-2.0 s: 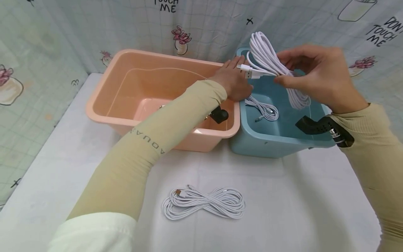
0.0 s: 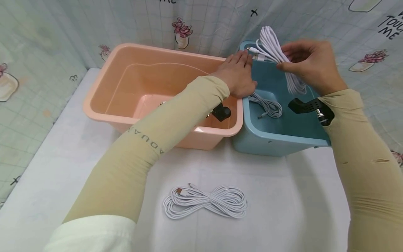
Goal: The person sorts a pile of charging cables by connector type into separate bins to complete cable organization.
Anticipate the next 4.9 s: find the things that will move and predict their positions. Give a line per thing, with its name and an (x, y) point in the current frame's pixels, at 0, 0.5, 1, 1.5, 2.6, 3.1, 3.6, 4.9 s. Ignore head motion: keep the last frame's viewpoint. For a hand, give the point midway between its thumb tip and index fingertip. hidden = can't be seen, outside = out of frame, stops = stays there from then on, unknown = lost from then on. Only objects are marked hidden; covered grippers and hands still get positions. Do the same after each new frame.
coiled white charging cable: (281, 59) (282, 63) (281, 67) (283, 67) (271, 91) (270, 109) stops
right hand: (280, 57) (279, 61) (278, 64) (281, 64) (278, 70) (277, 68) (273, 63) (244, 127)

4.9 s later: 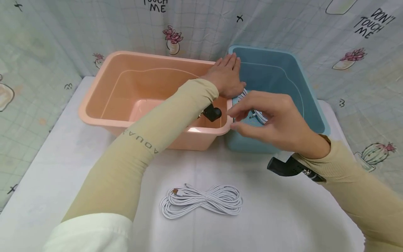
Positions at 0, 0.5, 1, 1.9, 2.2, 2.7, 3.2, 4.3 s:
coiled white charging cable: (203, 198) (203, 198) (203, 198) (200, 196) (200, 196) (200, 196) (200, 196) (208, 188)
right hand: (231, 123) (210, 167) (200, 184) (197, 197) (196, 197) (196, 196) (196, 196) (205, 189)

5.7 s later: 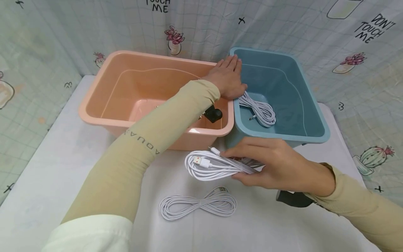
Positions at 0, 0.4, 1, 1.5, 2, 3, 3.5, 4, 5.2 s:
coiled white charging cable: (227, 166) (233, 153) (251, 123) (253, 97) (254, 80) (260, 63) (262, 66) (265, 71) (257, 110)
right hand: (228, 169) (234, 158) (250, 125) (255, 96) (253, 77) (258, 57) (260, 58) (262, 63) (258, 71)

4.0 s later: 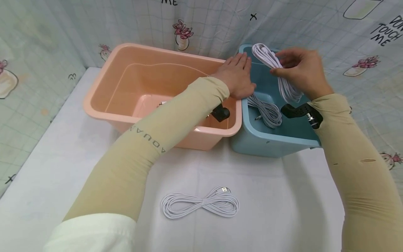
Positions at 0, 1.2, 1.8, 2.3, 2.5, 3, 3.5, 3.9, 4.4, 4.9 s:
coiled white charging cable: (278, 71) (268, 111) stops
right hand: (273, 62) (268, 70) (268, 61) (259, 71) (254, 81) (233, 117) (207, 167) (194, 184) (191, 201) (192, 209)

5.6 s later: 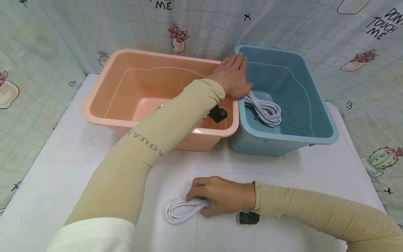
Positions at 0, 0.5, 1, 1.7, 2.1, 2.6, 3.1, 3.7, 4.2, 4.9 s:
coiled white charging cable: (201, 204) (203, 203) (207, 198) (220, 189) (225, 182) (235, 161) (253, 132) (270, 93) (291, 62) (295, 52)
right hand: (193, 208) (195, 206) (202, 201) (216, 192) (222, 186) (233, 165) (252, 131) (270, 92) (289, 64) (289, 47)

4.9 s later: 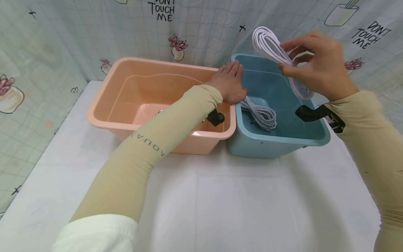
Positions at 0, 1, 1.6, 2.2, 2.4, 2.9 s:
coiled white charging cable: (285, 60) (275, 72) (261, 106) stops
right hand: (280, 55) (270, 68) (266, 75) (264, 78) (264, 78) (272, 71)

